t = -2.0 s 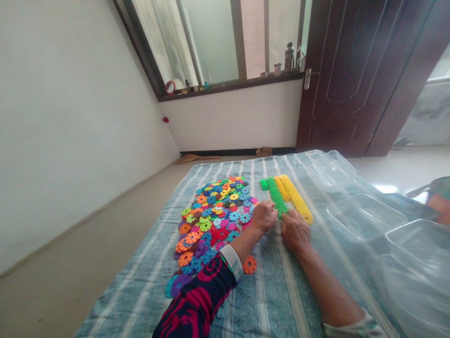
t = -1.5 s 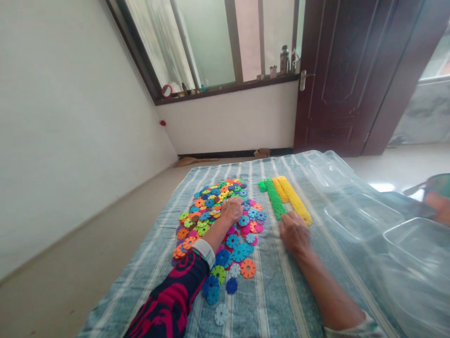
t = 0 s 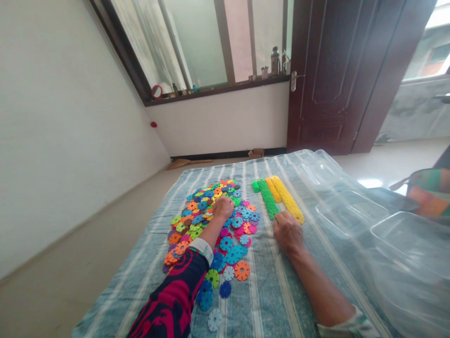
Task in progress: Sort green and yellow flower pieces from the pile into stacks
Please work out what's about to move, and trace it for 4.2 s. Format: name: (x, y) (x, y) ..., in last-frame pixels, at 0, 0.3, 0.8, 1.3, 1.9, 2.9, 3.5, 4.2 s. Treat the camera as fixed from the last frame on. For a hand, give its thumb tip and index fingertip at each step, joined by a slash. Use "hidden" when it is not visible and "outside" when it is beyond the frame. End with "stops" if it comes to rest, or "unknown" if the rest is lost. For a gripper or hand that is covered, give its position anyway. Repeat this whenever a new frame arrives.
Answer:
small green flower piece: (237, 201) (237, 201) (236, 201) (237, 201) (252, 201) (257, 188) stops
left hand: (232, 203)/(232, 205) (230, 201)/(231, 204) (235, 204)/(232, 205) (232, 201)/(233, 202) (251, 201)/(252, 204) (256, 189)/(256, 191) (255, 191)/(255, 192) (236, 202)/(237, 203)
right hand: (277, 219)/(276, 225) (277, 218)/(276, 225) (266, 223)/(268, 232) stops

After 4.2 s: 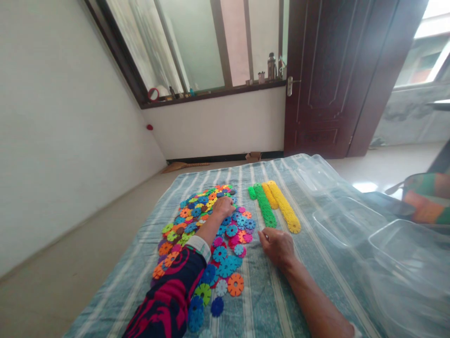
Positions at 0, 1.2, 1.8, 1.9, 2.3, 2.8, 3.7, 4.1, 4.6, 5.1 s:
small green flower piece: (233, 202) (253, 196) (253, 197) (253, 197) (253, 197) (253, 197) (253, 197) (253, 197) hidden hidden
small green flower piece: hidden hidden hidden hidden (232, 201) (232, 201) (232, 201) (240, 200) (254, 197) (254, 197)
left hand: (232, 209)/(233, 210) (250, 198)/(252, 197) (247, 197)/(250, 197) (241, 197)/(244, 197) (227, 205)/(233, 201) (225, 209)/(229, 210) (230, 205)/(231, 204) (236, 200)/(238, 201) (251, 197)/(253, 198) (252, 200)/(252, 199)

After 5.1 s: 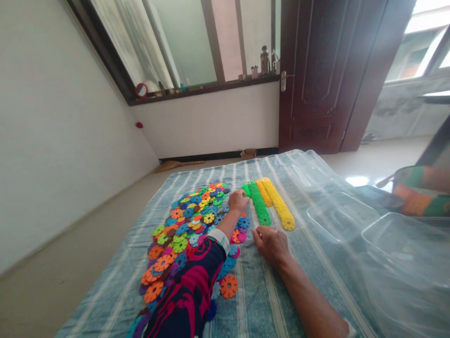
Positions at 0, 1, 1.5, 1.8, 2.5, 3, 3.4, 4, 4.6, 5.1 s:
large yellow flower piece: hidden hidden hidden hidden (201, 242) (201, 242) (201, 242) (198, 237) (248, 228) (289, 224)
left hand: (247, 199)/(246, 197) (223, 231)/(223, 223) (214, 245)/(218, 237) (213, 246)/(218, 240) (165, 247)/(171, 242) (164, 243)/(166, 239) (160, 242)/(164, 239) (159, 244)/(163, 241) (162, 240)/(164, 237) (162, 240)/(163, 237)
right hand: (255, 231)/(259, 240) (257, 234)/(260, 242) (259, 235)/(263, 242) (261, 236)/(263, 241) (261, 236)/(263, 238) (260, 235)/(263, 239) (233, 249)/(234, 250) (197, 244)/(206, 235) (252, 226)/(250, 226) (296, 221)/(292, 221)

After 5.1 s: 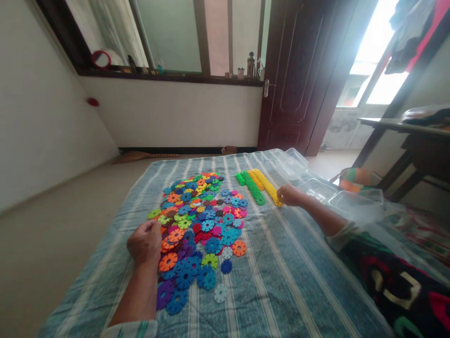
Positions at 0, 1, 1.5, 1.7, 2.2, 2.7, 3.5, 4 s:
small yellow flower piece: (199, 213) (199, 213) (199, 213) (199, 213) (200, 209) (233, 194) (263, 188) hidden
right hand: (283, 200)/(279, 201) (245, 213)/(247, 218) (216, 223)/(220, 226) (205, 215)/(210, 217) (200, 212)/(203, 212) (237, 192)/(235, 193) (265, 186)/(262, 186) (235, 190)/(237, 195)

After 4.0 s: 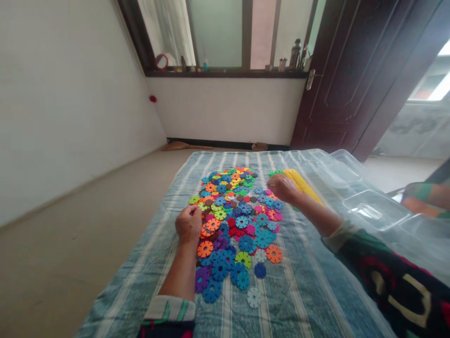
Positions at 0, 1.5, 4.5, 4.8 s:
right hand: (270, 186)/(270, 192) (297, 181)/(293, 182) (268, 227)/(271, 237) (271, 230)/(272, 241)

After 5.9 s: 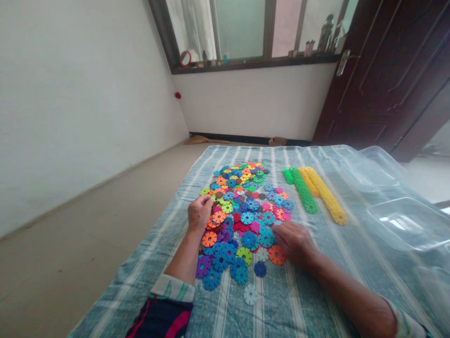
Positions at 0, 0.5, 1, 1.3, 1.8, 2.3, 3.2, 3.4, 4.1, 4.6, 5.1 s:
large yellow flower piece: hidden hidden hidden hidden hidden (272, 202) (342, 215) (341, 222) stops
left hand: (212, 200)/(213, 197) (224, 200)/(223, 196) (230, 200)/(230, 197) (218, 197)/(219, 195) (211, 198)/(210, 197) (211, 198)/(210, 197) (211, 197)/(210, 195) (212, 197)/(210, 195) (212, 199)/(212, 199) (208, 198)/(210, 199) (201, 199)/(202, 197)
right hand: (276, 232)/(278, 242) (275, 227)/(272, 223) (265, 236)/(260, 226) (270, 217)/(270, 215) (263, 206)/(268, 210) (273, 196)/(275, 204) (337, 207)/(341, 214) (339, 206)/(337, 207) (253, 212)/(254, 211) (237, 213)/(241, 212) (229, 211)/(230, 205)

